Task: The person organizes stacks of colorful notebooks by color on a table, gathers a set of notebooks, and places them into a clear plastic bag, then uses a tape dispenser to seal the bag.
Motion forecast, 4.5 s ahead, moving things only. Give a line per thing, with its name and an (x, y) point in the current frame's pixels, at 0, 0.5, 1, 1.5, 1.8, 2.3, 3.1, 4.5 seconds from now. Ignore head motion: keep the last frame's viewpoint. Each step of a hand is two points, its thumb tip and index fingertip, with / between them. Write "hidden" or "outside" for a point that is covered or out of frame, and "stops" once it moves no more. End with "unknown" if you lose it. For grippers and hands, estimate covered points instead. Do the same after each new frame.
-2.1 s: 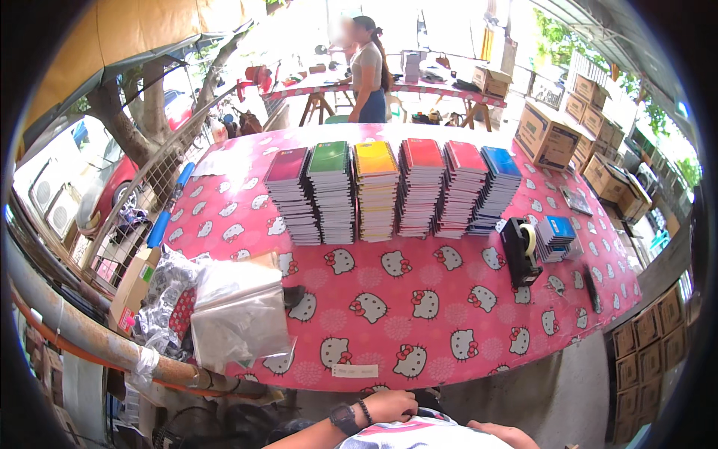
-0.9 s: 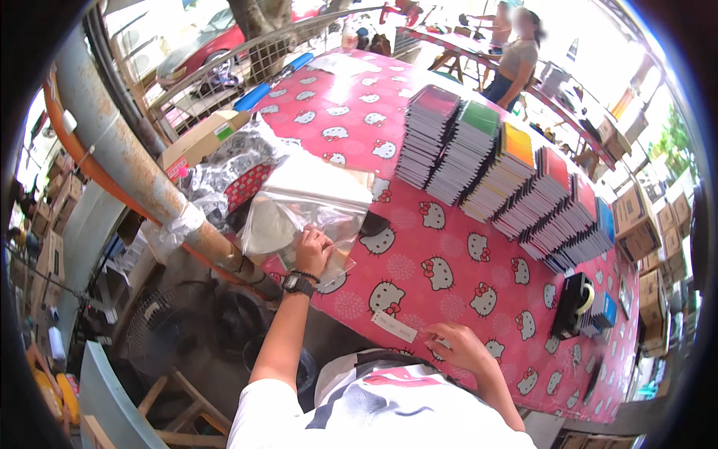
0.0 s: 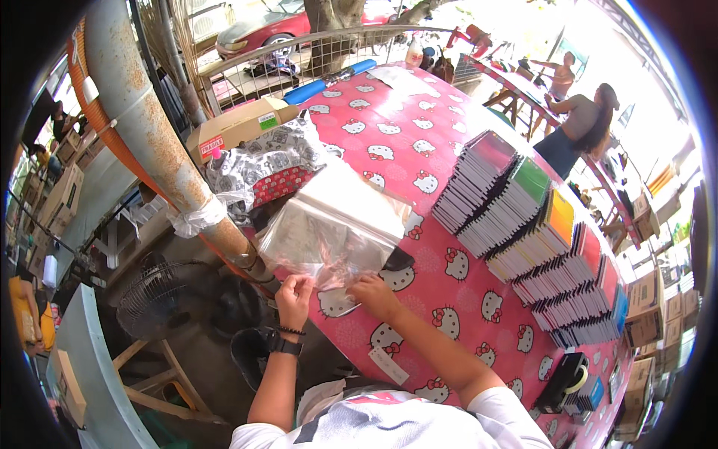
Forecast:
clear plastic bag: (333, 236) (335, 233) (492, 203) (458, 344) (434, 331) (444, 320) (455, 356) (455, 356)
purple spiral notebook: (491, 152) (491, 152) (491, 152) (491, 152) (491, 152) (491, 152) (483, 130) (445, 320)
green spiral notebook: (531, 180) (531, 180) (531, 180) (531, 180) (531, 180) (531, 180) (531, 180) (514, 266)
left hand: (312, 279)/(310, 280) (360, 282)/(356, 276) (349, 268)/(336, 238) (431, 325)/(430, 315) (404, 301)/(404, 288) (437, 326)/(449, 306) (453, 338)/(459, 327) (443, 306)/(443, 305)
right hand: (354, 296)/(350, 290) (365, 259)/(365, 261) (533, 265)/(536, 262) (425, 360)/(429, 347) (458, 361)/(476, 345) (491, 343)/(505, 330) (510, 147)/(512, 140) (543, 254)/(542, 249)

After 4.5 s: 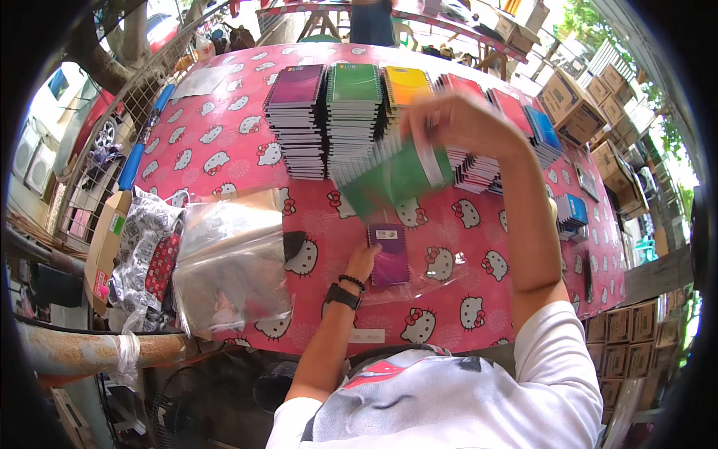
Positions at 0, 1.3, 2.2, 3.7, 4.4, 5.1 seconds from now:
purple spiral notebook: (388, 254) (375, 239) hidden hidden hidden hidden
green spiral notebook: (395, 177) (397, 255) (382, 238) (386, 239) (377, 237) hidden
yellow spiral notebook: (408, 85) (439, 81) (403, 264) (393, 300) (387, 300) hidden
red spiral notebook: (463, 88) hidden (469, 92) (396, 271) (384, 279) hidden
pink spiral notebook: (508, 110) (508, 110) (508, 110) (423, 268) (408, 263) hidden
blue spiral notebook: (543, 128) (543, 128) (543, 128) (543, 128) (529, 159) (415, 252)
left hand: (376, 244)/(377, 242) (391, 254)/(389, 253) (392, 258)/(388, 247) (400, 256)/(387, 236) (394, 261)/(377, 233) (406, 264)/(395, 225)
right hand: (419, 144)/(413, 140) (481, 70)/(473, 65) (457, 119)/(453, 107) (425, 234)/(420, 227) (551, 186)/(549, 185) (419, 261)/(428, 222)

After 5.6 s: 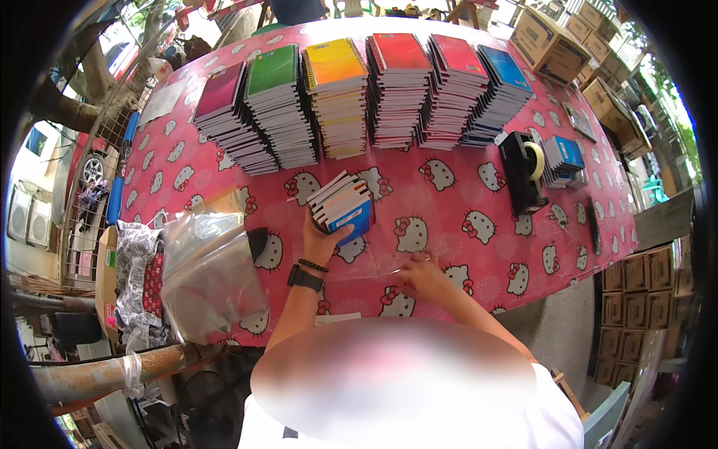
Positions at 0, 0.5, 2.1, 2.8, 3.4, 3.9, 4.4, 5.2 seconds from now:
blue spiral notebook: (351, 221) (345, 217) (369, 253) (357, 237) (365, 224) (388, 218) stops
left hand: (352, 227)/(329, 197) (348, 222)/(326, 194) (362, 260)/(345, 219) (360, 237)/(351, 225) (366, 222)/(362, 224) (385, 218)/(360, 227) (370, 231)/(360, 224) (365, 233)/(358, 219)
right hand: (403, 288)/(395, 271) (414, 227)/(424, 211) (376, 255)/(381, 211) (394, 262)/(402, 217) (416, 250)/(427, 202) (422, 251)/(428, 199) (413, 241)/(422, 204) (416, 236)/(427, 209)

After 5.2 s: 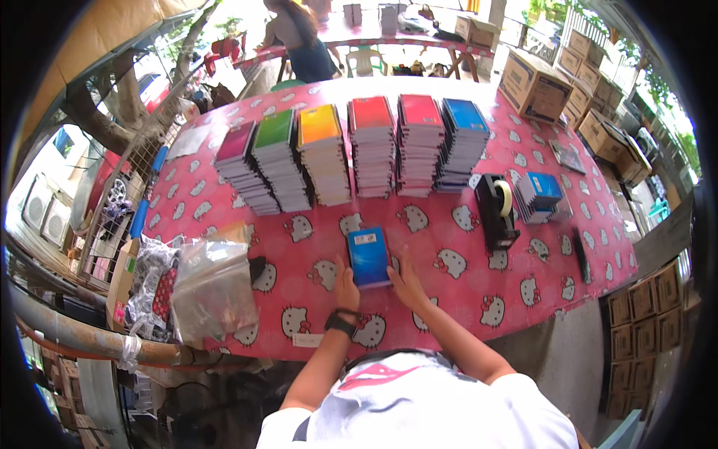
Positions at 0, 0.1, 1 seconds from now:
left hand: (348, 268)/(344, 257) (348, 279)/(345, 269) (459, 359)/(462, 354)
right hand: (392, 272)/(403, 249) (406, 297)/(409, 279) (503, 374)/(495, 358)

